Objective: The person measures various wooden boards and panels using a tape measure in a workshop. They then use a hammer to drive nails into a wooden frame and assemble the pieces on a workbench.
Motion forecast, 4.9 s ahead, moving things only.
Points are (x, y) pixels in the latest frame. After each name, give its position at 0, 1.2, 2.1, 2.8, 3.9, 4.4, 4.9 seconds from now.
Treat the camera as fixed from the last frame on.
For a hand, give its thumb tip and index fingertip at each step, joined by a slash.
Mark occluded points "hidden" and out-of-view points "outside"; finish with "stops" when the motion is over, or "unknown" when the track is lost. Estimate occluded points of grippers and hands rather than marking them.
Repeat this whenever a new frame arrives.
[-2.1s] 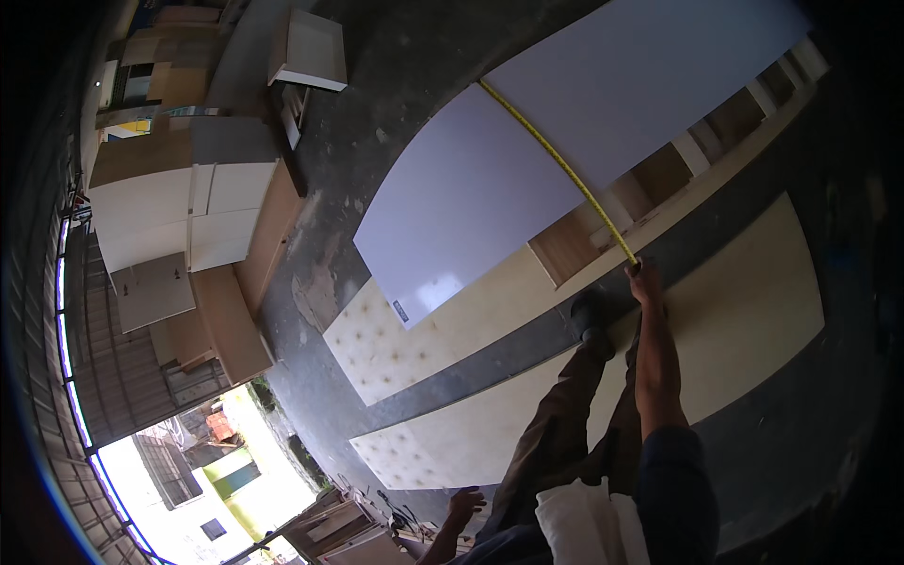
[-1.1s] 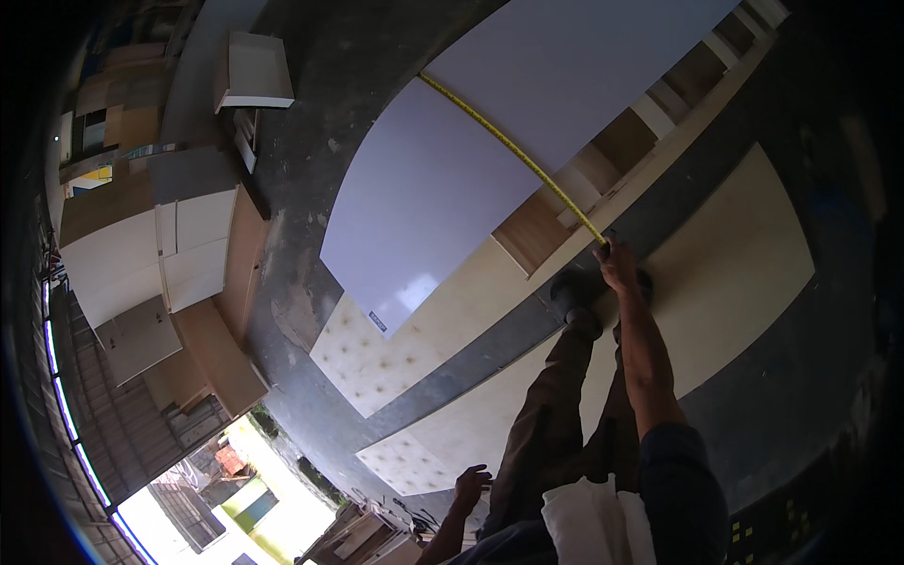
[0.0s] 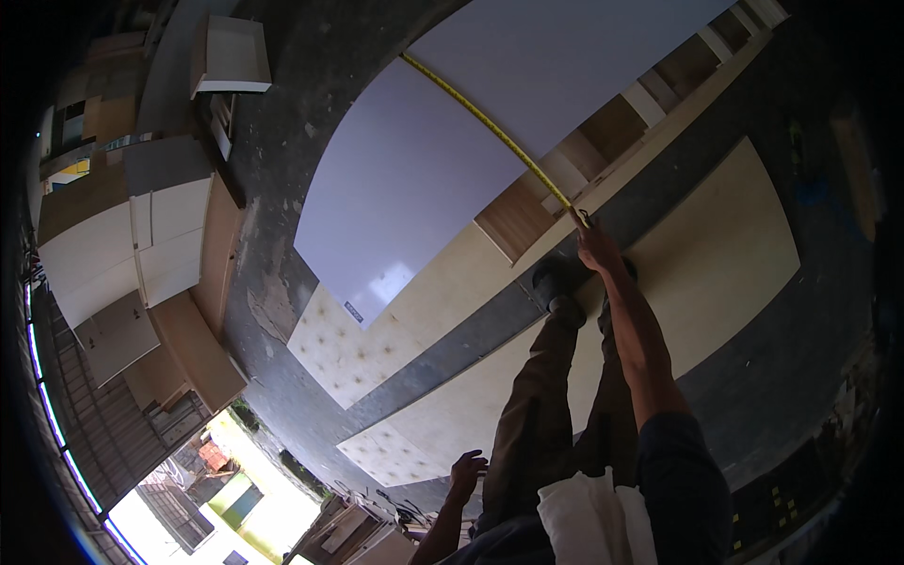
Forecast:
black and yellow tape measure: (583, 220) (581, 220) (580, 219) (580, 220) hidden (587, 218) (665, 378)
left hand: (481, 459)/(480, 451) (485, 455)/(486, 447) (488, 456)/(496, 454) (491, 456)/(489, 444) (486, 450)/(487, 442) (465, 432)/(467, 422) (468, 386)/(466, 377)

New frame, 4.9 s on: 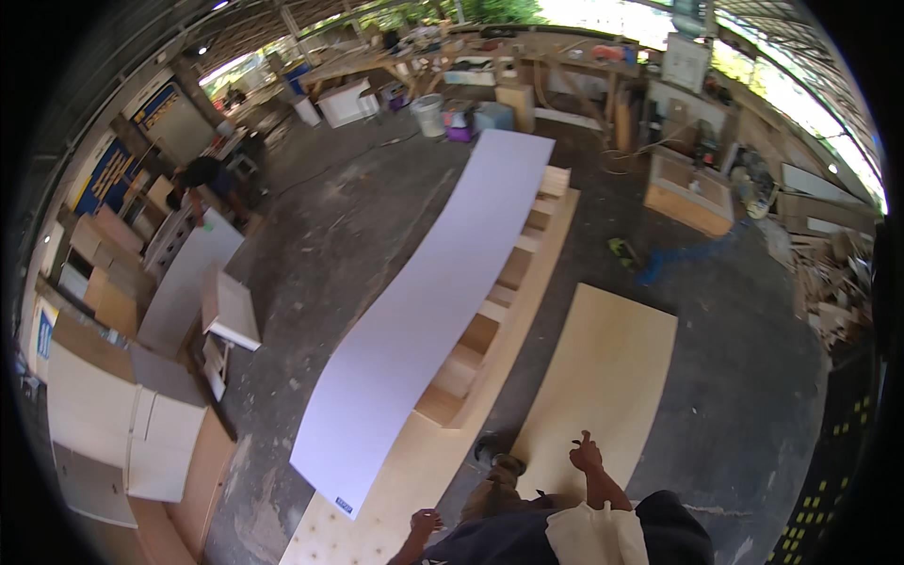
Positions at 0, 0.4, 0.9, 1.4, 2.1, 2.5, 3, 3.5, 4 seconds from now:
black and yellow tape measure: (581, 448) outside outside outside outside hidden hidden hidden hidden
left hand: (437, 511)/(435, 507) (519, 465)/(520, 460) (623, 502)/(624, 495) (727, 529)/(726, 528) outside unknown
right hand: (577, 455)/(588, 435) outside outside outside unknown

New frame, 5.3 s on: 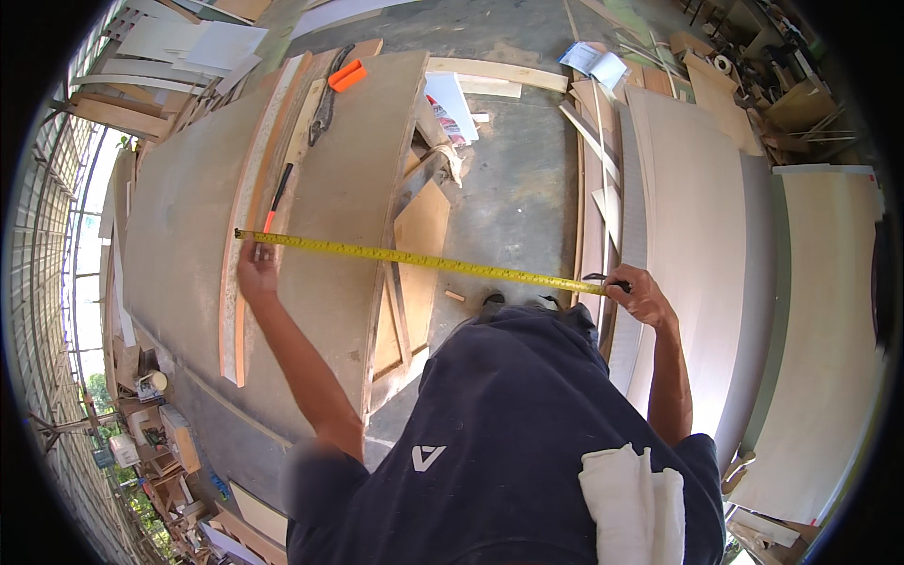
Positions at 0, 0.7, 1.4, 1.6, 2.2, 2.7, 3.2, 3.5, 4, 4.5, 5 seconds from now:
black and yellow tape measure: (619, 287) (566, 274) (558, 279) (553, 277) (545, 275) (543, 274) (541, 275) stops
left hand: (247, 238)/(251, 235) (450, 259)/(453, 257) (435, 266)/(442, 265) (435, 265)/(441, 265) (436, 266)/(442, 264) stops
right hand: (610, 289)/(609, 288) (557, 276)/(557, 273) (549, 282)/(550, 279) (546, 281)/(545, 278) (529, 280)/(540, 277) (525, 281)/(541, 279) (522, 280)/(537, 280) (519, 281)/(533, 281) stops

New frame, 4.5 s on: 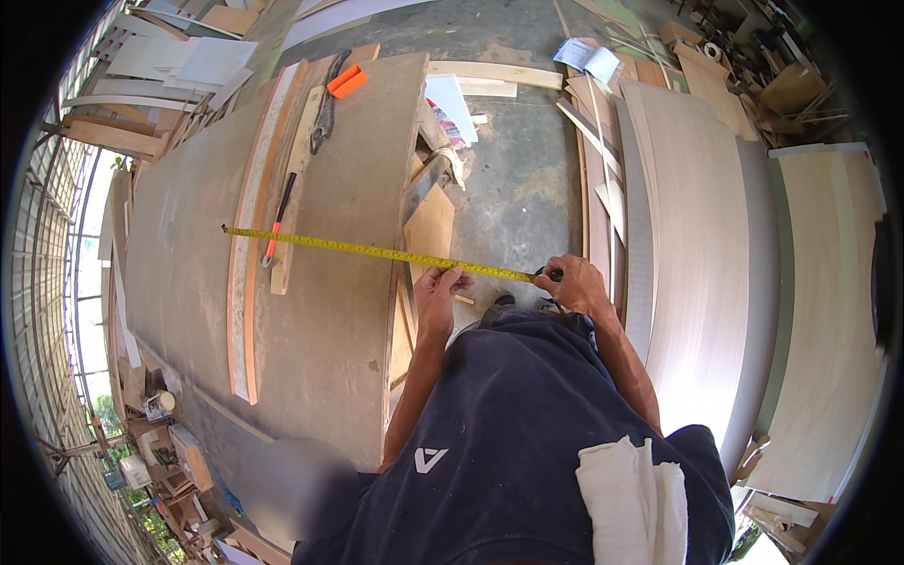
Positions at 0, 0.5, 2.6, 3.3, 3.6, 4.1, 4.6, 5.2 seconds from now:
black and yellow tape measure: (552, 275) (552, 270) (564, 18) outside outside (294, 58) (279, 102) (275, 103)
long wooden frame with end block: (250, 222) (250, 222) (250, 222) (250, 222) (250, 222) (250, 222) (281, 206) (279, 206)
left hand: (454, 268)/(460, 266) (453, 262)/(459, 260) outside outside (321, 35)/(321, 40) (290, 99)/(307, 109) stops
right hand: (539, 281)/(547, 279) (537, 276)/(547, 275) (556, 18)/(560, 19) outside outside (286, 66)/(288, 71) (276, 108)/(285, 111) (277, 103)/(284, 108)

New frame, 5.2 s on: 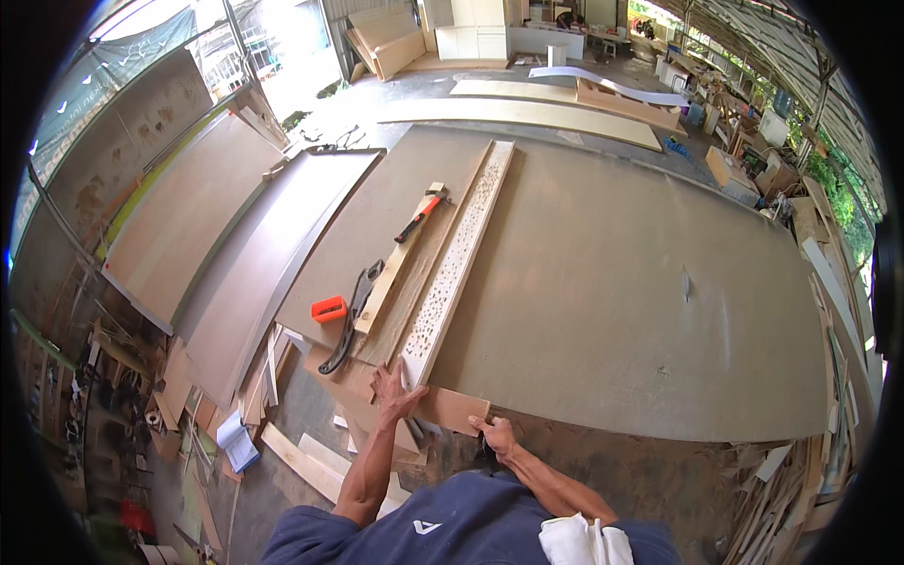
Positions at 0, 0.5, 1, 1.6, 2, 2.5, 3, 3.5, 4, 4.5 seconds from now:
black and yellow tape measure: (489, 441) (520, 431) (623, 475) (612, 453) (615, 443) (616, 446) (614, 433) (616, 429) (647, 410) (676, 404)
orange and black claw hammer: (420, 218) (420, 218) (420, 218) (420, 218) (420, 218) (419, 221) (453, 228) (626, 313) (605, 310) (631, 335)
long wooden frame with end block: (455, 264) (471, 271) (586, 307) (606, 297) (593, 264) (597, 244) (595, 258) (600, 274) (596, 289) (596, 292)
left hand: (425, 392)/(399, 358) (443, 405)/(417, 378) (550, 449)/(533, 426) (484, 369)/(485, 373) (412, 252)/(402, 249) (406, 247)/(396, 240) (449, 245)/(448, 256) (600, 372)/(605, 369) (589, 368)/(593, 378) (600, 378)/(592, 383)
right hand: (469, 419)/(475, 427) (494, 432)/(496, 431) (593, 481)/(599, 474) (580, 460)/(603, 456) (585, 448)/(611, 451) (587, 446)/(605, 455) (582, 439)/(597, 443) (589, 435)/(601, 436) (632, 399)/(637, 410) (624, 345)/(616, 337)

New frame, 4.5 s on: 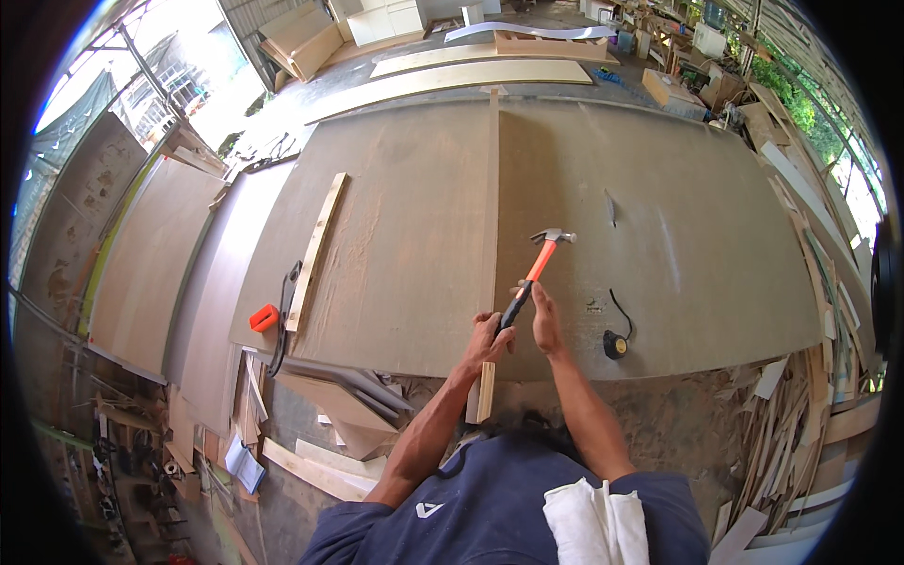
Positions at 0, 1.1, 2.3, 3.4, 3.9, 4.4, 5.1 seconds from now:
orange and black claw hammer: (531, 278) (515, 305) (511, 302) (504, 281) (489, 276) (497, 288) (489, 280)
long wooden frame with end block: (492, 240) (491, 235) (470, 241) (468, 245) (459, 248) (445, 277) (456, 313)
left hand: (512, 329)/(507, 335) (495, 335)/(492, 308) (472, 338)/(471, 315) (469, 349)/(465, 325) (461, 355)/(459, 330) (419, 401)/(419, 374) (417, 502)/(409, 465)
right hand: (530, 290)/(524, 282) (507, 302)/(506, 303) (508, 299)/(506, 301) (501, 277)/(499, 277) (487, 274)/(486, 277) (493, 285)/(492, 286) (485, 276)/(487, 273)

